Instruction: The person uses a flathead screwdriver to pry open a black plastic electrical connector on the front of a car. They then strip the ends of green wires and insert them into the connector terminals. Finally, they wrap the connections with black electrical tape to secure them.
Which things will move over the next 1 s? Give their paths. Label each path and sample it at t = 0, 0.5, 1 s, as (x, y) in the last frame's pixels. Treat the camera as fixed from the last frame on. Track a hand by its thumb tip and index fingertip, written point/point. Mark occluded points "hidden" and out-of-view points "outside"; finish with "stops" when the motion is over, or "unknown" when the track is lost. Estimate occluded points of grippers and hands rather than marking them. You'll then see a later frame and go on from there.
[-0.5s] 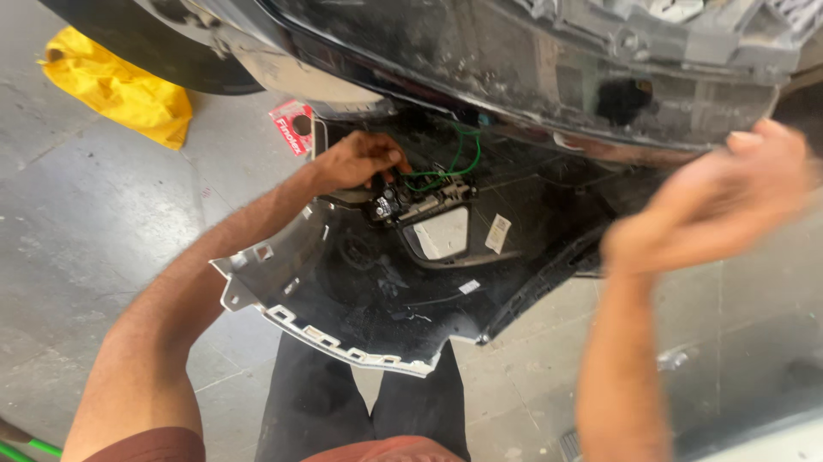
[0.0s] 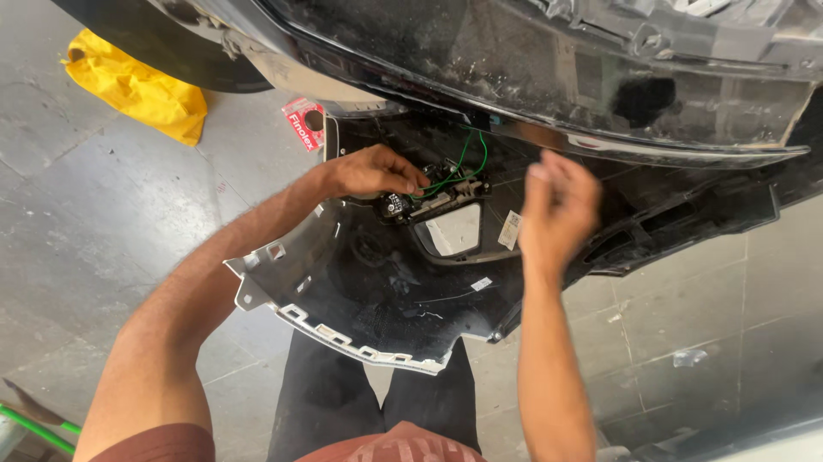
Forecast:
green wires: (460, 175) (477, 162) (532, 182)
left hand: (410, 188)/(416, 191) (364, 160)/(375, 139) (461, 249)/(456, 212)
right hand: (549, 172)/(564, 166) (555, 133)/(548, 125) (435, 272)/(429, 265)

